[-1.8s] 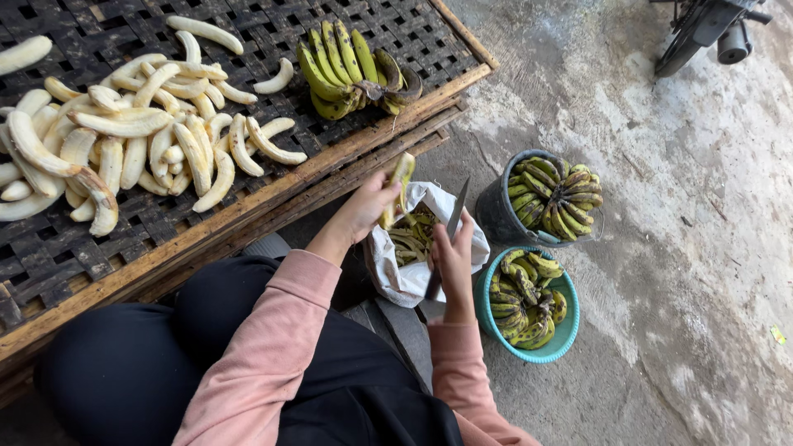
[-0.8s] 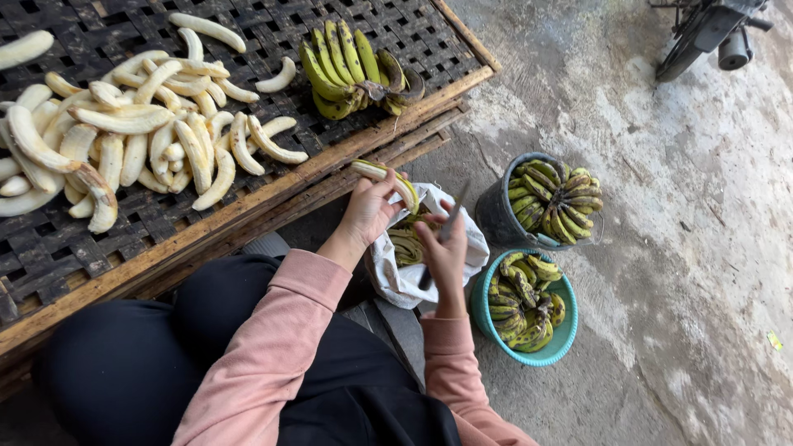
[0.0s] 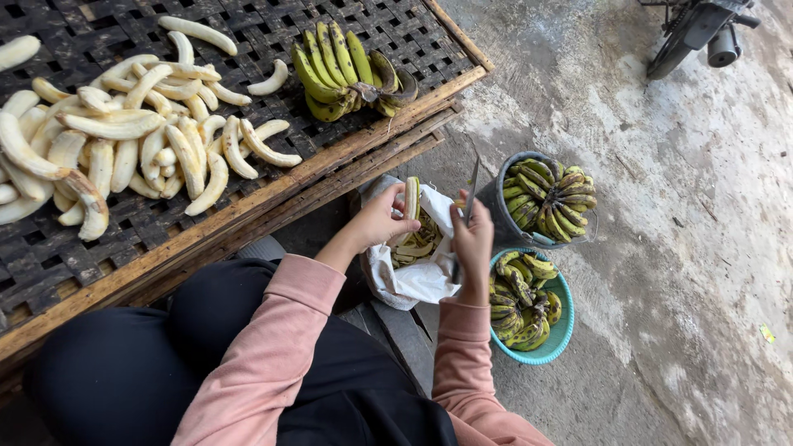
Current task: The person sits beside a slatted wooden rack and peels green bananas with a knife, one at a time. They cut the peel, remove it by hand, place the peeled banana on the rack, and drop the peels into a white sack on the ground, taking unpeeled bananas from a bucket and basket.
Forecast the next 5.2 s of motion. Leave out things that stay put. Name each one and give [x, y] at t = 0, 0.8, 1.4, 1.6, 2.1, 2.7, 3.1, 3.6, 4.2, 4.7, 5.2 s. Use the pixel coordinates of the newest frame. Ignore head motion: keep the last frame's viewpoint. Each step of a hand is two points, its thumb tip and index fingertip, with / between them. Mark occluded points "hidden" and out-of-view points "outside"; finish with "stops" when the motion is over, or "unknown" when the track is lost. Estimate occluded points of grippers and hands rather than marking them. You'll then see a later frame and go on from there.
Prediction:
kitchen knife: [467, 213] [457, 197] [439, 153] [430, 144] [408, 121] [409, 168] [430, 221] [446, 234] [437, 219] [441, 238] [450, 204]
long yellow-green banana: [411, 201] [263, 92] [135, 191] stops
dark brown banana: [406, 87] [406, 87] [406, 87] [406, 87] [415, 69] [409, 127] [377, 168] [400, 173] [410, 178] [410, 186] [409, 200]
left hand: [421, 226]/[417, 192] [269, 124]/[250, 88] [258, 105]/[239, 83] [270, 117]/[254, 99] [282, 118]/[267, 98] [372, 142]/[356, 120] [392, 176]/[382, 168] [407, 199]/[418, 186] [414, 211]/[428, 202] [401, 181]/[407, 166] [411, 194]/[413, 178]
right hand: [453, 209]/[455, 199] [438, 183]/[445, 177] [435, 136]/[435, 130] [440, 225]/[453, 214] [401, 88]/[412, 89] [396, 148]/[403, 147] [435, 209]/[444, 193] [455, 225]/[456, 196] [450, 210]/[433, 217] [454, 222]/[436, 236] [426, 201]/[427, 192]

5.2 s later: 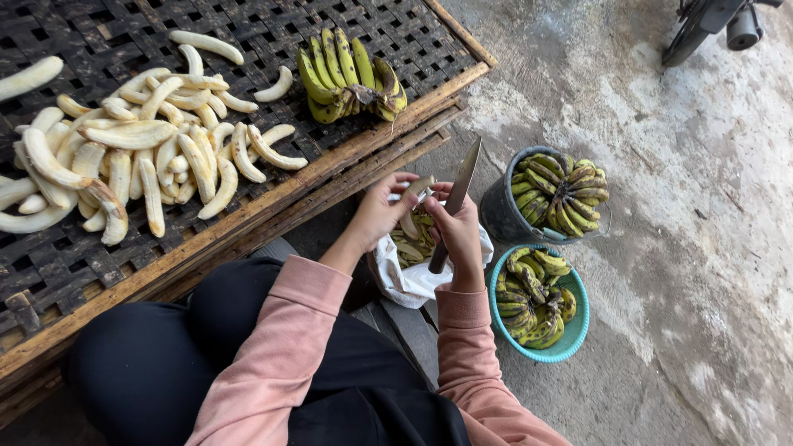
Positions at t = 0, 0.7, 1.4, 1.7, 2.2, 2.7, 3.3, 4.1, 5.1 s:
kitchen knife: [456, 202] [452, 198] [458, 233] [446, 212] [526, 191] [539, 198] [430, 124] [416, 183] [439, 211]
dark brown banana: [414, 198] [410, 189] [378, 165] [393, 181] [445, 212] [429, 198] [147, 106] [147, 121] [147, 121]
small brownish-green banana: [387, 78] [387, 78] [387, 78] [387, 78] [387, 78] [387, 78] [387, 78] [396, 160] [400, 181]
left hand: [417, 193]/[418, 177] [418, 196]/[415, 181] [365, 157]/[364, 142] [387, 171]/[394, 158] [424, 221]/[443, 216] [432, 222]/[434, 223] [156, 121]/[142, 106] [397, 170]/[387, 153] [431, 214]/[425, 215]
right hand: [432, 200]/[434, 191] [426, 192]/[424, 190] [431, 230]/[440, 211] [420, 206]/[420, 202] [497, 183]/[496, 179] [504, 193]/[504, 188] [416, 109]/[415, 125] [388, 187]/[401, 178] [445, 218]/[434, 213]

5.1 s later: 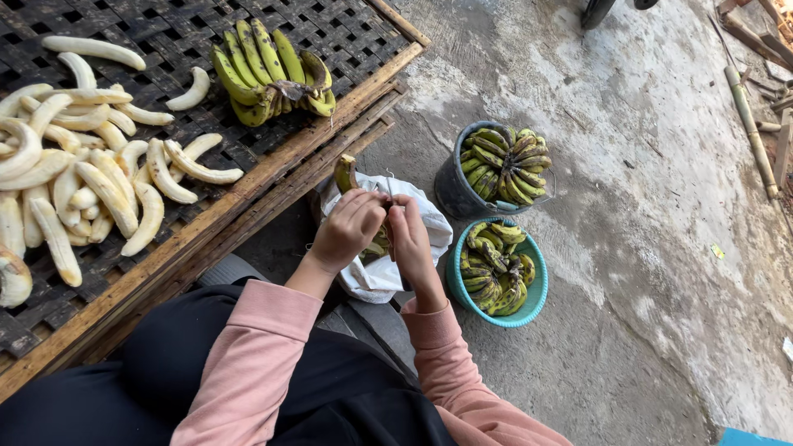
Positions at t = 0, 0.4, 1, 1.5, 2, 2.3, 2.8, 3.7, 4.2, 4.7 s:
kitchen knife: [390, 202] [407, 232] [405, 178] [412, 202] [425, 206] [409, 177] [425, 204] [346, 69] [402, 139] [415, 237]
small brownish-green banana: [346, 176] [352, 179] [371, 190] [379, 198] [344, 185] [370, 203] [352, 185] outside hidden hidden
small olive-brown banana: [316, 71] [316, 71] [316, 71] [316, 71] [316, 71] [316, 71] [316, 71] [322, 47] [390, 91] [394, 213]
left hand: [383, 207]/[376, 209] [351, 180]/[337, 165] [371, 192]/[373, 166] [376, 187]/[380, 171] [349, 173]/[349, 150] [374, 193]/[377, 164] [333, 169]/[344, 172] [362, 199]/[366, 196] [377, 208]/[378, 199] [401, 210]/[400, 192]
right hand: [397, 208]/[385, 204] [414, 211]/[396, 219] [376, 182]/[375, 178] [399, 191]/[394, 190] [398, 204]/[403, 186] [380, 176]/[379, 173] [411, 192]/[411, 192] [310, 71]/[324, 73] [379, 120]/[385, 111] [414, 219]/[410, 213]

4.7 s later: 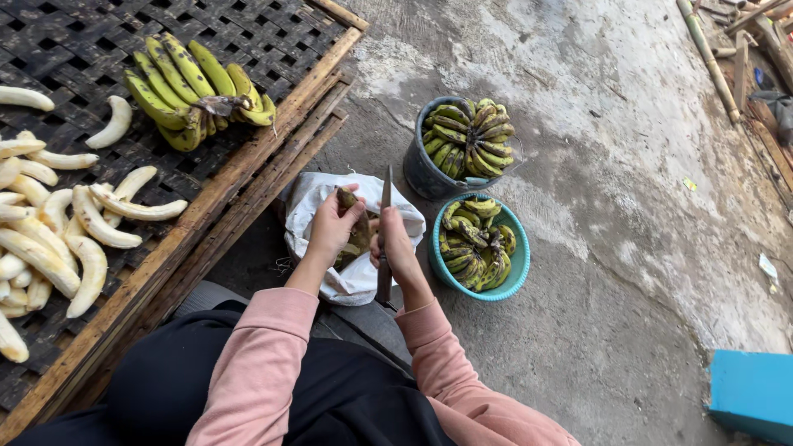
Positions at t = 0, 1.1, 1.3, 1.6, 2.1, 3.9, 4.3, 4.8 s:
kitchen knife: [384, 230] [376, 260] [384, 229] [385, 208] [401, 216] [263, 120] [294, 129] [360, 199]
small olive-brown banana: [353, 213] [286, 167] [308, 183] [339, 204] [342, 189] hidden [93, 253] hidden
small spotted green banana: hidden hidden hidden hidden hidden hidden [272, 143] [322, 180]
left hand: [365, 206]/[361, 188] [279, 170]/[281, 153] [298, 175]/[305, 171] [331, 190]/[333, 178] [339, 191]/[345, 177] unknown
right hand: [379, 214]/[375, 207] [381, 228]/[364, 243] [363, 227]/[376, 210] [365, 202]/[365, 197] [380, 211]/[375, 203] [249, 140]/[266, 105] [270, 157]/[272, 152] [358, 198]/[366, 166]

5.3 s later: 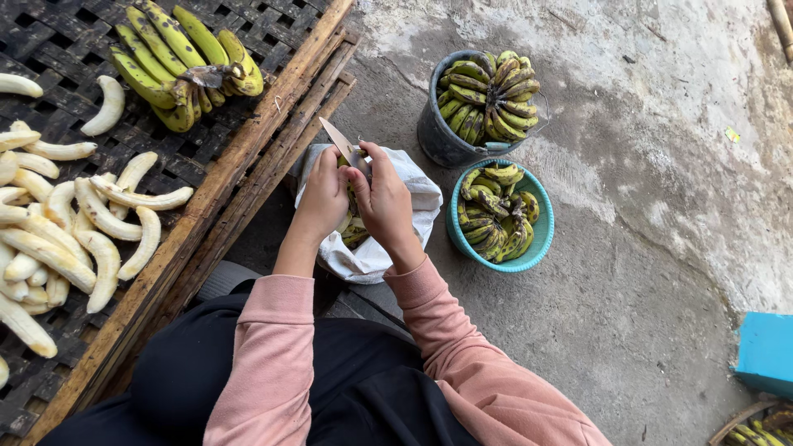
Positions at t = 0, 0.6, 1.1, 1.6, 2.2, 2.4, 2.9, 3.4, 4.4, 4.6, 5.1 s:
kitchen knife: [356, 159] [382, 178] [389, 189] [401, 168] [400, 179] [396, 189] [378, 156] [266, 40] [358, 173] [339, 184] [379, 203]
small spotted green banana: [343, 159] [349, 165] [307, 151] [352, 157] [341, 168] [341, 170] outside outside hidden hidden hidden
small yellow-green banana: [237, 52] [237, 52] [237, 52] [237, 52] [237, 52] [237, 52] [237, 52] [235, 43] [294, 153] [337, 175] [327, 186]
left hand: [348, 166]/[344, 152] [340, 164]/[346, 146] [302, 143]/[300, 134] [340, 155]/[341, 140] [350, 173]/[347, 151] [345, 169]/[343, 155] [37, 176]/outside [104, 155]/[67, 147] [316, 156]/[299, 126] [326, 174]/[322, 153] [339, 187]/[336, 164]
right hand: [349, 170]/[364, 142] [397, 146]/[362, 161] [355, 190]/[369, 162] [372, 157]/[366, 162] [388, 160]/[378, 167] [384, 168]/[376, 173] [351, 164]/[359, 144] [226, 46]/[264, 60] [341, 166]/[346, 132] [345, 197]/[357, 160] [384, 170]/[362, 190]

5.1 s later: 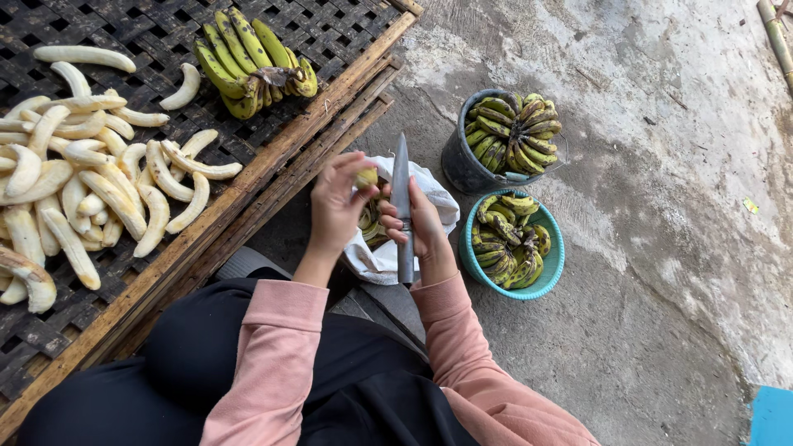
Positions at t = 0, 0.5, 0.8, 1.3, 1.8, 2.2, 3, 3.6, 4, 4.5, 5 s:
kitchen knife: [403, 211] [403, 218] [370, 205] [405, 223] [412, 198] [432, 202] [413, 188] [383, 133] [334, 91] [382, 176] [416, 224]
small yellow-green banana: [365, 177] [365, 178] [367, 174] [330, 155] [359, 177] [376, 195] [379, 184] [11, 120] outside outside hidden
small green banana: hidden hidden hidden hidden hidden hidden [308, 73] [308, 73] [324, 56] [338, 142] [359, 166]
left hand: [371, 186]/[372, 165] [368, 179]/[360, 167] [366, 180]/[362, 171] [339, 162]/[324, 145] [358, 174]/[365, 169] [370, 198]/[386, 174] [373, 179]/[370, 174] [56, 126]/outside [171, 113]/[146, 95] [348, 146]/[344, 130] [365, 176]/[355, 154]
right hand: [411, 181]/[389, 197] [400, 210]/[406, 176] [374, 216]/[374, 178] [412, 197]/[388, 198] [381, 196]/[385, 180] [421, 174]/[421, 170] [391, 177]/[389, 179] [362, 127]/[361, 128] [307, 61]/[314, 70] [352, 170]/[365, 149] [404, 192]/[412, 179]

